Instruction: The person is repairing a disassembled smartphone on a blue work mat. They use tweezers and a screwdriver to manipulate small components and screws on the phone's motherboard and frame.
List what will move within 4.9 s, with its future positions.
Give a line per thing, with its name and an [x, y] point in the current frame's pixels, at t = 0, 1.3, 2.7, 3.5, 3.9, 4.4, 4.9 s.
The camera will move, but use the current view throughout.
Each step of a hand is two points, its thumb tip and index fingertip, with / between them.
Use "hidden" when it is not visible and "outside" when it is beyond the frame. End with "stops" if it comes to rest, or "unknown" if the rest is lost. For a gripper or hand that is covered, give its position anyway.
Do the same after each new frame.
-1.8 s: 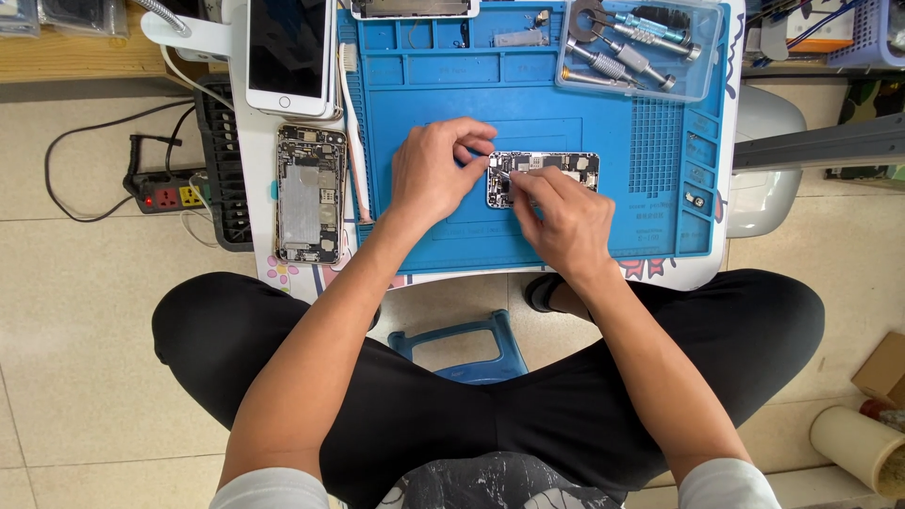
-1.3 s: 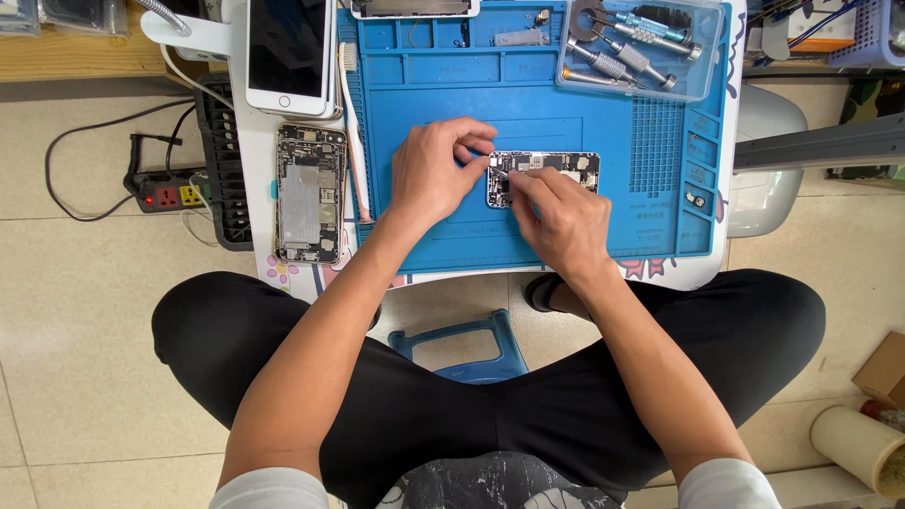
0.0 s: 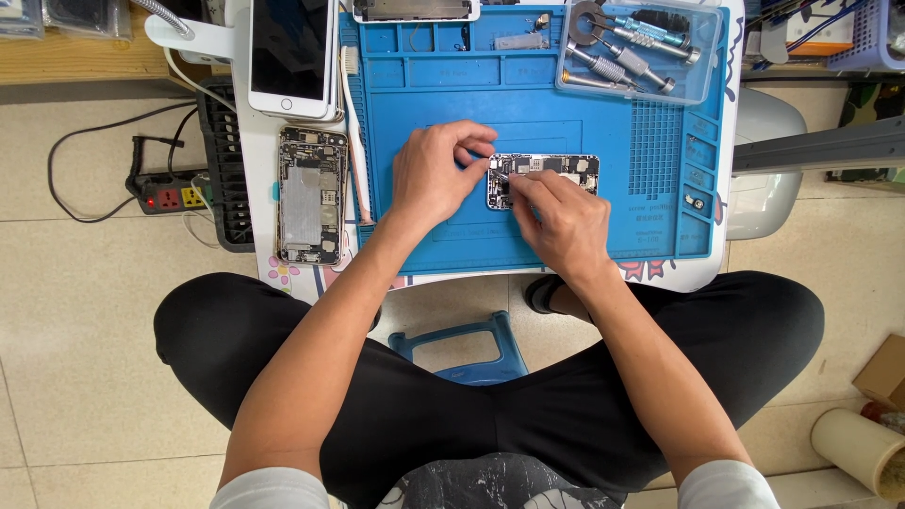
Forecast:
curved metal tweezers: [515, 185] [514, 183] [655, 146] [538, 182] [532, 184] stops
left hand: [482, 166]/[495, 140] [482, 167]/[494, 141] [498, 222]/[499, 165] [482, 171]/[491, 146] stops
right hand: [517, 188]/[511, 182] [519, 183]/[514, 180] [639, 157]/[641, 153] [508, 185]/[507, 180] stops

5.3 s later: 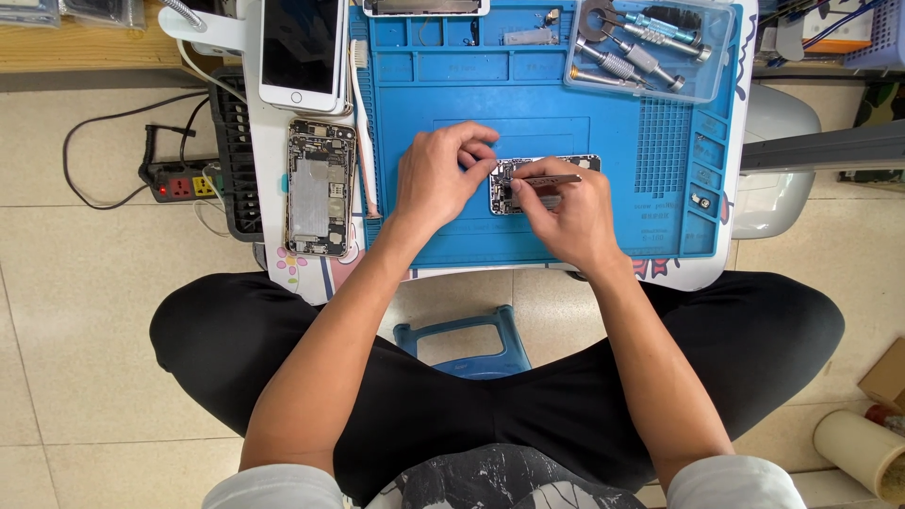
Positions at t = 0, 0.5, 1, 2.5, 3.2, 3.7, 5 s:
opened silver smartphone chassis: [544, 184] [544, 185] [546, 187] [515, 265] [507, 245] [509, 242] [506, 249]
curved metal tweezers: [546, 180] [594, 143] [601, 159] [602, 222] [574, 199] [566, 220] [573, 229]
left hand: [485, 167]/[495, 140] [496, 225]/[506, 160] [496, 221]/[508, 161] [530, 221]/[527, 197] [522, 205]/[517, 185] [526, 205]/[520, 190] [524, 215]/[524, 198]
right hand: [517, 179]/[512, 180] [569, 138]/[565, 135] [589, 144]/[574, 146] [560, 220]/[588, 210] [574, 207]/[547, 179] [559, 204]/[536, 191] [550, 216]/[537, 206]

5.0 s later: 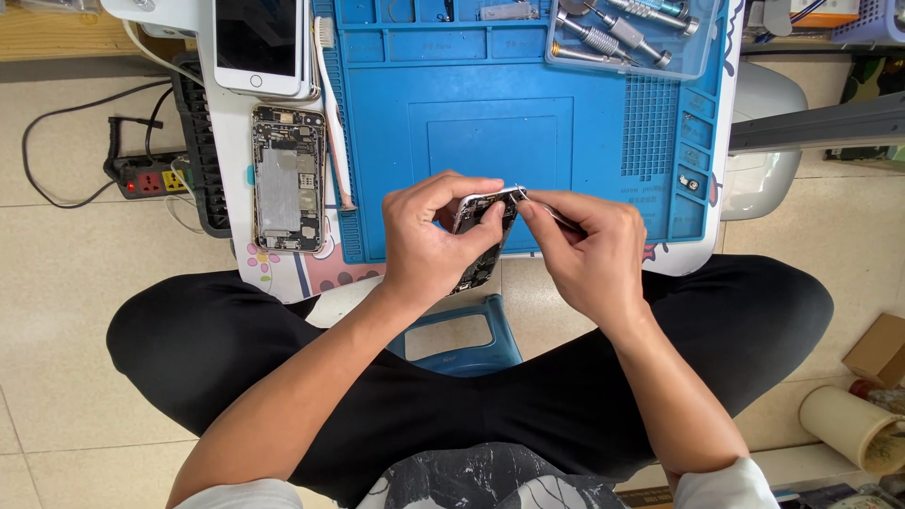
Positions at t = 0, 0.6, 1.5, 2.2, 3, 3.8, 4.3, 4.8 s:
opened silver smartphone chassis: [484, 240] [469, 257] [488, 254] [480, 196] [509, 179] [511, 181] [526, 164] [527, 162]
curved metal tweezers: [556, 216] [550, 219] [576, 205] [633, 133] [598, 127] [584, 131] [605, 137] [588, 151]
left hand: [503, 203]/[502, 185] [503, 223]/[510, 201] [513, 215]/[507, 181] [454, 152]/[445, 127] [484, 178]/[472, 133] [487, 216]/[476, 134] [513, 206]/[482, 133] [503, 167]/[511, 167]
right hand: [531, 203]/[517, 193] [536, 213]/[539, 210] [522, 203]/[520, 195] [625, 137]/[616, 126] [570, 121]/[566, 111] [558, 122]/[554, 127] [576, 127]/[567, 131] [549, 153]/[542, 153]

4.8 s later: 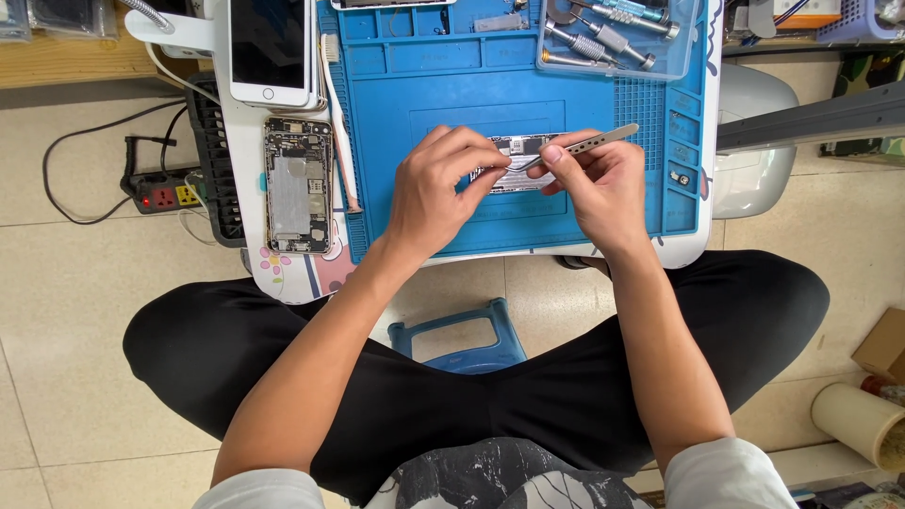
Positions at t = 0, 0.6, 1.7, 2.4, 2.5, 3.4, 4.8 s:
curved metal tweezers: [580, 147] [578, 192] [567, 199] [537, 161] [529, 161] [517, 167] [507, 170]
left hand: [501, 165]/[508, 164] [496, 167]/[501, 162] [497, 171]/[499, 166] [445, 148]/[458, 136] [451, 145]/[460, 135] [471, 148]/[469, 138] [462, 146]/[468, 140]
right hand: [543, 150]/[537, 151] [538, 173]/[540, 176] [529, 183]/[524, 194] [504, 156]/[503, 157] [499, 158]/[500, 157] [492, 159]/[491, 156] [487, 162]/[485, 162]

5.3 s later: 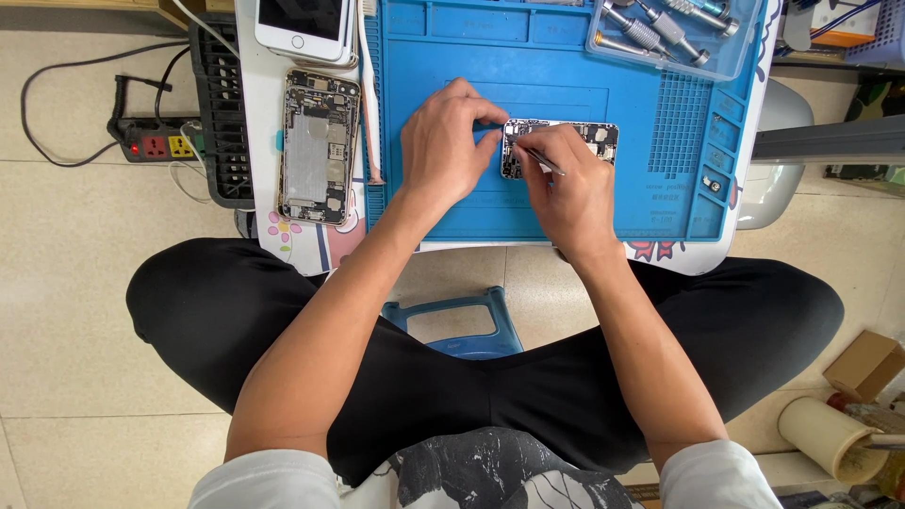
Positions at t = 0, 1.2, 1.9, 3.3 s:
curved metal tweezers: [539, 158] [567, 124] [552, 159] [522, 138]
right hand: [520, 145]/[521, 144] [576, 152]/[567, 100] [537, 139]/[533, 139] [528, 127]/[529, 142]

